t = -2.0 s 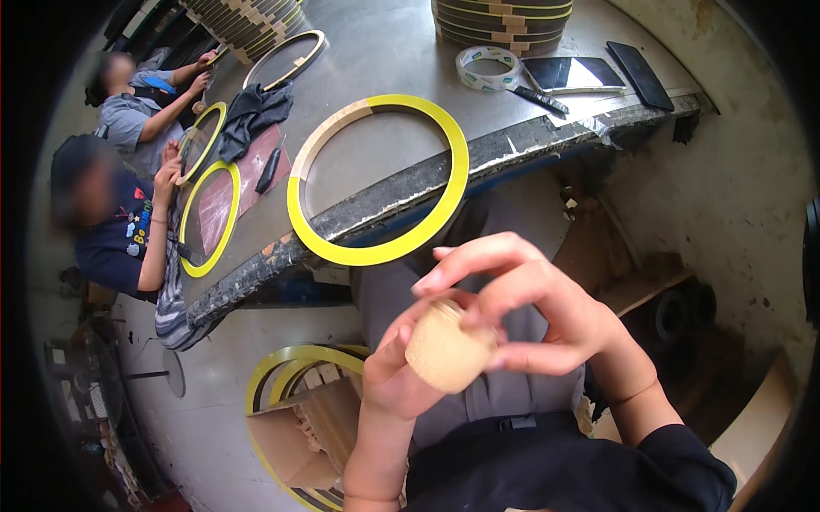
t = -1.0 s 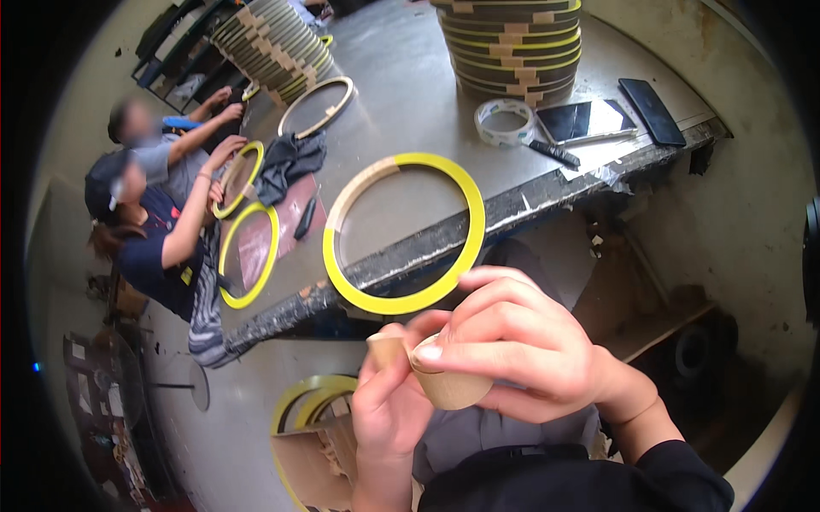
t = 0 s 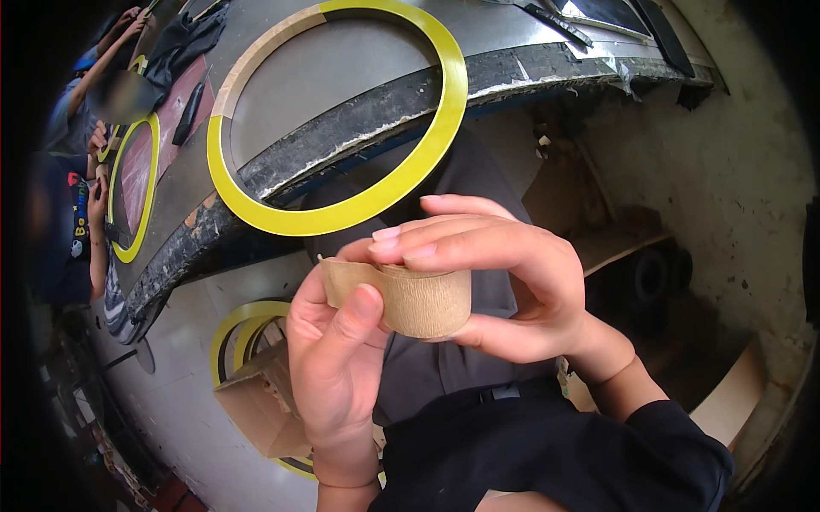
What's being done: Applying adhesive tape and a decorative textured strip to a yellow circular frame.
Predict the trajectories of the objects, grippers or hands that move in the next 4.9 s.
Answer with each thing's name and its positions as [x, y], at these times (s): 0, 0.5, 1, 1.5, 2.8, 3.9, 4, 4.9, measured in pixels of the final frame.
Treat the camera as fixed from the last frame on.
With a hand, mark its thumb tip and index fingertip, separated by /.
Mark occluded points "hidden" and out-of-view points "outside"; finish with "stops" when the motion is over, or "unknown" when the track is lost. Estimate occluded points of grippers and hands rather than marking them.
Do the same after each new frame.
yellow circular frame: [337, 115] [337, 115] [342, 104] [353, 114] [360, 117] [360, 115] [367, 117] [367, 152]
roll of tan crepe paper strip: [427, 300] [450, 293] [459, 231] [404, 219] [427, 230] [426, 231] [428, 234] [456, 248]
left hand: [355, 293]/[371, 244] [439, 305]/[402, 310] [386, 230]/[369, 192] [359, 242]/[350, 214] [400, 230]/[404, 210] [417, 238]/[411, 211] [413, 236]/[409, 210] [400, 228]/[391, 203]
right hand: [435, 327]/[406, 261] [467, 339]/[456, 271] [452, 236]/[443, 214] [399, 225]/[383, 191] [413, 253]/[435, 218] [419, 252]/[422, 225] [421, 255]/[425, 228] [439, 241]/[454, 218]

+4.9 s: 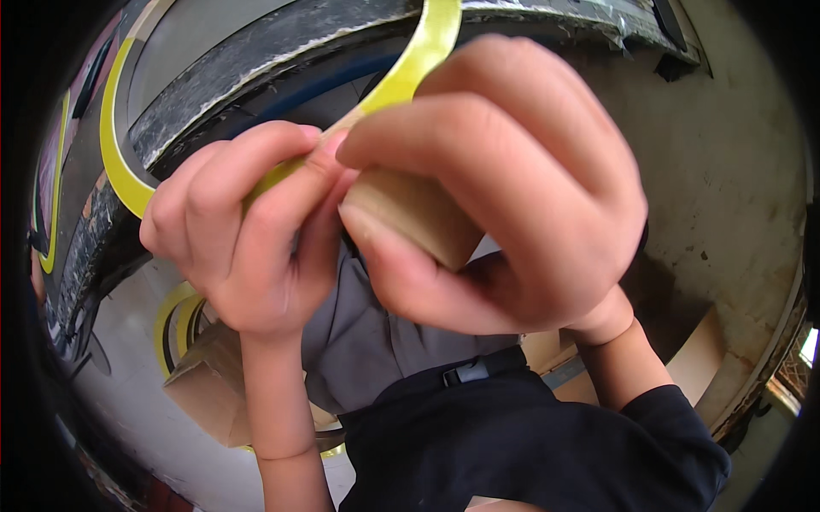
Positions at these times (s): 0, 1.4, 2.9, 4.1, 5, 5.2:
yellow circular frame: [279, 79] [238, 81] [272, 84] [281, 77] [261, 84] [255, 91]
roll of tan crepe paper strip: [413, 218] [381, 190] [291, 114] [424, 247] [317, 118] hidden
left hand: [327, 187]/[314, 152] [356, 160]/[272, 149] [246, 138]/[303, 81] [283, 240]/[271, 170] [295, 222]/[291, 162] [252, 205]/[292, 159]
right hand: [386, 207]/[412, 172] [291, 282]/[336, 177] outside [393, 273]/[382, 225] [248, 111]/[346, 113] [243, 103]/[335, 105]

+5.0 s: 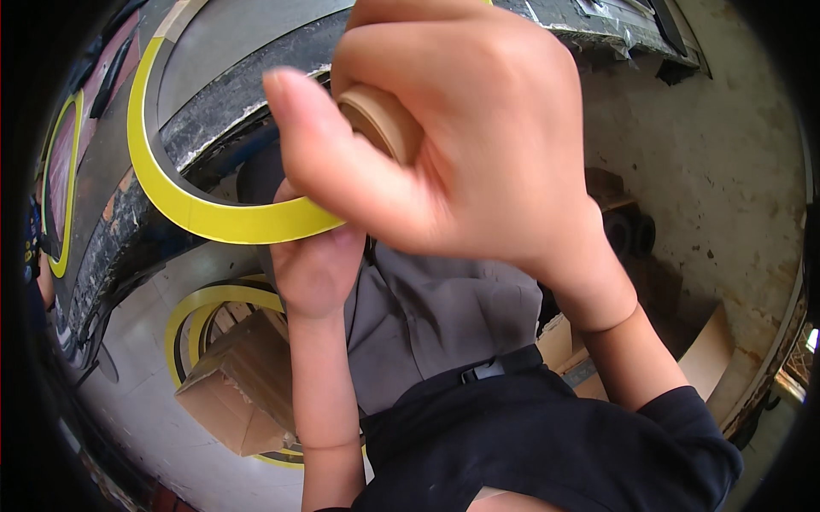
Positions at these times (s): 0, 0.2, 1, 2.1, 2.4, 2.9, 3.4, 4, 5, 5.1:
yellow circular frame: [301, 90] [296, 96] [305, 94] [298, 93] [287, 91] [310, 69] [298, 64] [295, 59] [319, 73] [320, 73]
roll of tan crepe paper strip: [378, 124] hidden hidden [337, 154] [363, 181] [392, 188] [379, 200] [376, 196] [362, 120] [357, 108]
left hand: [335, 224]/[331, 166] [291, 207]/[332, 164] [275, 196]/[319, 185] [284, 191]/[359, 120] [310, 200]/[361, 146] [346, 212]/[346, 140] [346, 210]/[347, 144] [341, 205]/[335, 157] [359, 136]/[326, 94] [361, 133]/[322, 82]
right hand: [315, 111]/[401, 121] [305, 104]/[387, 113] [288, 89]/[372, 107] [451, 206]/[461, 141] [362, 215]/[339, 140] [379, 216]/[353, 196] [376, 219]/[337, 206] [371, 228]/[331, 212] [370, 184]/[362, 42] [374, 176]/[374, 27]

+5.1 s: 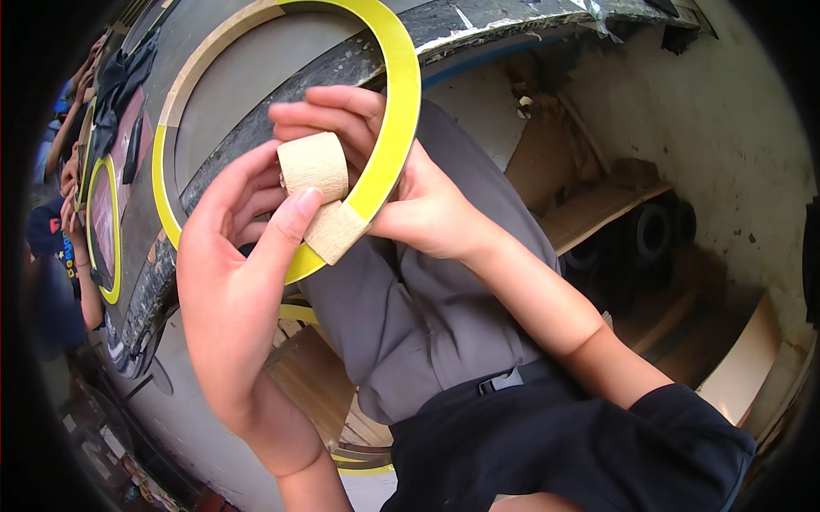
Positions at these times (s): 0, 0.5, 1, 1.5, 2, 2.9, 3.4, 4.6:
yellow circular frame: [286, 138] [240, 158] [257, 147] [269, 148] [280, 152] [290, 155] [290, 155] [303, 127]
roll of tan crepe paper strip: [313, 166] [300, 198] [386, 257] [433, 325] [387, 289] [315, 211] [304, 185] [315, 191]
left hand: [312, 191]/[286, 148] [313, 254]/[231, 162] [327, 264]/[323, 210] [320, 254]/[333, 212] [321, 263]/[325, 222] [312, 248]/[261, 155] [282, 200]/[290, 143] [277, 165]/[295, 165]
right hand: [333, 222]/[310, 92] [367, 215]/[324, 102] [424, 336]/[325, 204] [447, 323]/[410, 331] [390, 276]/[347, 293] [352, 242]/[280, 184] [454, 197]/[459, 175] [328, 240]/[297, 134]

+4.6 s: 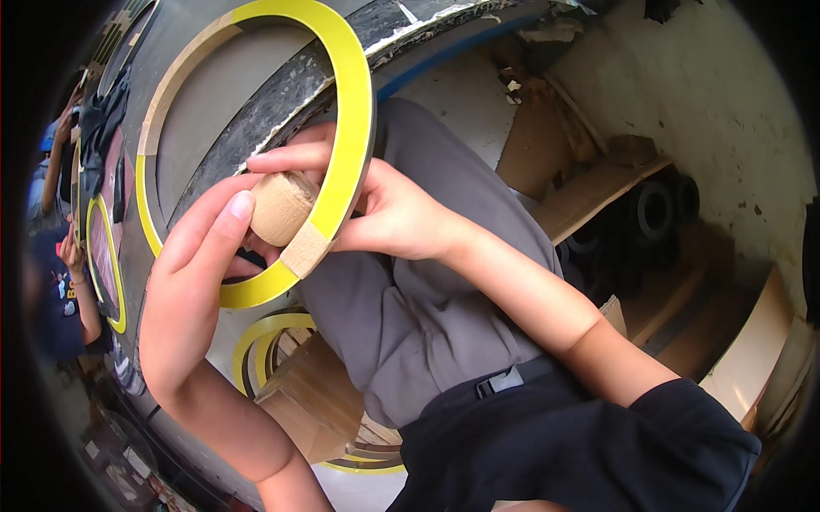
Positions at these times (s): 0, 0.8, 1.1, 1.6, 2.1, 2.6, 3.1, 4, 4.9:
yellow circular frame: [254, 151] [274, 149] [282, 151] [277, 137] [274, 135] [234, 138] [210, 137] [217, 145] [224, 132]
roll of tan crepe paper strip: [282, 209] [347, 237] [345, 235] [352, 252] [352, 252] [382, 261] [307, 116] outside outside
left hand: [239, 190]/[263, 184] [287, 278]/[287, 212] [293, 271]/[292, 208] [286, 264]/[283, 207] [303, 209]/[309, 202] [351, 216]/[353, 215] [331, 205]/[339, 201] [332, 197]/[337, 199] [320, 278]/[356, 253]
right hand: [302, 255]/[256, 156] [326, 265]/[287, 234] [324, 266]/[287, 228] [320, 263]/[298, 243] [332, 244]/[322, 258] [366, 241]/[354, 250] [311, 405]/[296, 403] [350, 229]/[419, 210] [325, 230]/[330, 245]

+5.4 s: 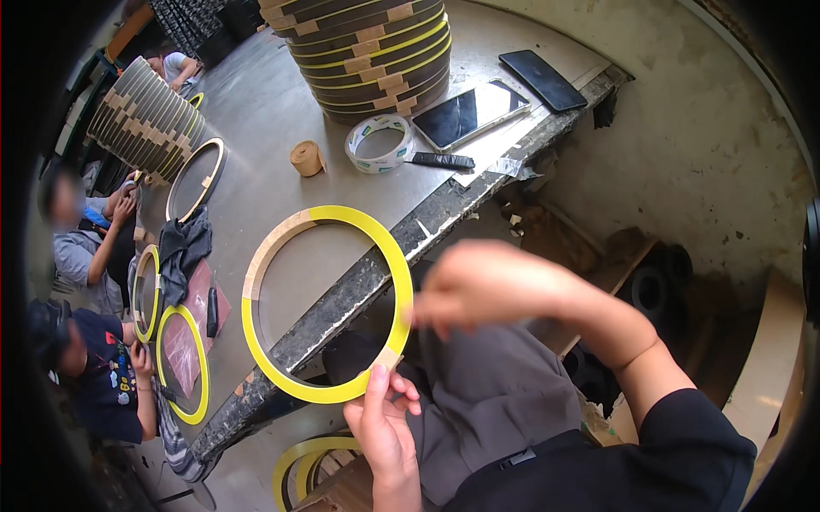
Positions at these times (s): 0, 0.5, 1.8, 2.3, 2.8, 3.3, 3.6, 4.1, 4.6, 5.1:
yellow circular frame: [327, 303] [327, 305] [333, 309] [332, 308] [336, 312] [334, 316] [333, 318] stops
clear tape roll with printed white core: [379, 143] [393, 294] [420, 421] [416, 427] [408, 410] [401, 393] [401, 388] [404, 389] [412, 395] [404, 382]
left hand: [371, 365]/[389, 360] [371, 368]/[388, 361] [376, 367]/[388, 379] [378, 369]/[388, 380] [371, 365]/[393, 360] [369, 372]/[382, 363] [372, 363]/[385, 365] [367, 362]/[383, 368] [377, 368]/[389, 363] [380, 368]/[392, 370]
right hand: [408, 309]/[441, 314] [487, 296]/[466, 291] [437, 410]/[423, 402] [441, 427]/[437, 429] [436, 392]/[423, 389] [396, 360]/[390, 358] [390, 349]/[383, 346] [383, 342]/[374, 336] [379, 334]/[372, 329] [420, 347]/[407, 343]

